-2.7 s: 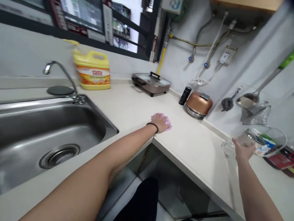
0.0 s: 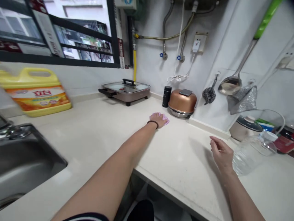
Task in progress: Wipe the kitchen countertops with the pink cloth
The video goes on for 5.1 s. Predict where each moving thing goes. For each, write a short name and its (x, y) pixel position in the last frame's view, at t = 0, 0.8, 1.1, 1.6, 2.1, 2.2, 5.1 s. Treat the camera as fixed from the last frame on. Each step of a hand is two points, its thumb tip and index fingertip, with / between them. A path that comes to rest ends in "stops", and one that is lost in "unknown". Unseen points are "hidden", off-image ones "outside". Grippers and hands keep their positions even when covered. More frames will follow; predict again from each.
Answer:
pink cloth: (161, 119) hidden hidden (170, 131) (198, 168) (213, 188) (105, 114)

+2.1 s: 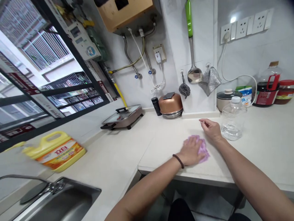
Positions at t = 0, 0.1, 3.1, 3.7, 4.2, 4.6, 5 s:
pink cloth: (198, 149) (213, 158) (113, 144) (121, 162) (106, 162) (93, 164) (112, 160)
left hand: (207, 154)/(203, 140) (224, 167)/(218, 146) (117, 140)/(111, 141) (127, 161)/(122, 155) (111, 157)/(103, 159) (99, 157)/(89, 161) (117, 156)/(111, 155)

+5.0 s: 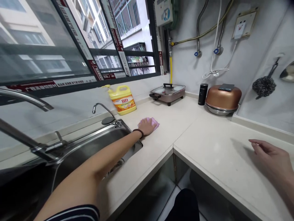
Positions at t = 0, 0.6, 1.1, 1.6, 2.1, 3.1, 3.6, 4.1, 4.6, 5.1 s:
pink cloth: (152, 124) (211, 125) (242, 134) (218, 138) (224, 159) (194, 126) (193, 131) stops
clear plastic bottle with white cap: hidden outside outside outside outside outside outside outside outside (251, 142)
left hand: (157, 124)/(152, 120) (219, 127)/(211, 119) (262, 151)/(253, 134) (227, 145)/(223, 133) (230, 170)/(231, 152) (200, 127)/(196, 121) (199, 133)/(195, 125) (201, 136)/(197, 127) stops
right hand: (254, 145)/(251, 142) (257, 144)/(252, 142) (260, 143)/(253, 139) (270, 145)/(262, 140) (267, 143)/(259, 138) (271, 146)/(263, 141) (267, 145)/(263, 142) unknown

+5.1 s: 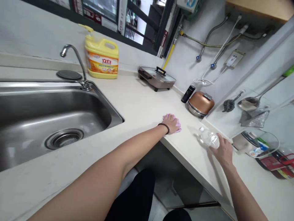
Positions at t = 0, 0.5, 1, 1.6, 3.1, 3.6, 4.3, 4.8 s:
pink cloth: (174, 123) (177, 123) (215, 156) (195, 122) (218, 148) (181, 123) (213, 161) (220, 167)
clear plastic bottle with white cap: (209, 138) (265, 178) (271, 179) stops
left hand: (180, 128)/(177, 120) (183, 126)/(179, 118) (222, 164)/(216, 151) (198, 125)/(195, 119) (220, 151)/(218, 142) (183, 125)/(182, 118) (219, 169)/(216, 156) (218, 134)/(220, 132)
right hand: (212, 145)/(217, 135) (255, 171)/(278, 180) (248, 163)/(259, 158) (228, 149)/(227, 148) (235, 150)/(229, 151) (236, 152)/(231, 154) (238, 152)/(231, 155) (233, 152)/(229, 155)

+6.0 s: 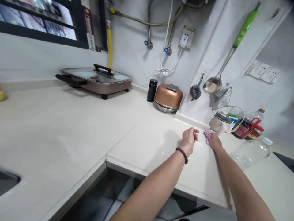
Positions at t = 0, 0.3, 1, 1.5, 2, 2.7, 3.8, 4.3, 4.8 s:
pink cloth: (209, 137) (208, 143) (197, 146) (192, 139) (211, 176) (197, 139) (206, 176) (158, 175) (251, 195)
left hand: (193, 126)/(197, 132) (188, 127)/(191, 129) (186, 128)/(188, 131) (180, 127)/(182, 128) (180, 124)/(183, 128) (168, 116)/(167, 123) (162, 113)/(165, 122) (162, 115)/(164, 124) (165, 117)/(166, 126)
right hand: (207, 134)/(208, 133) (206, 139)/(206, 137) (193, 142)/(191, 136) (188, 135)/(187, 131) (207, 177)/(202, 162) (195, 135)/(195, 132) (204, 180)/(198, 167) (153, 178)/(145, 168) (248, 189)/(241, 178)

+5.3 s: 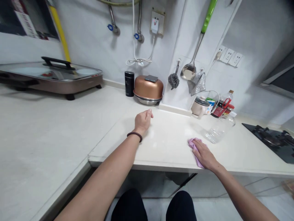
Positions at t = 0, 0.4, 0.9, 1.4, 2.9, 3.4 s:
pink cloth: (196, 152) (189, 128) (184, 138) (193, 129) (208, 162) (218, 163)
left hand: (150, 110)/(152, 118) (153, 112)/(154, 121) (155, 112)/(156, 120) (159, 112)/(159, 121) (151, 111)/(151, 121) (155, 110)/(155, 120)
right hand: (193, 149)/(191, 142) (187, 125)/(186, 122) (181, 137)/(178, 131) (189, 125)/(189, 123) (206, 171)/(205, 159) (217, 177)/(217, 158)

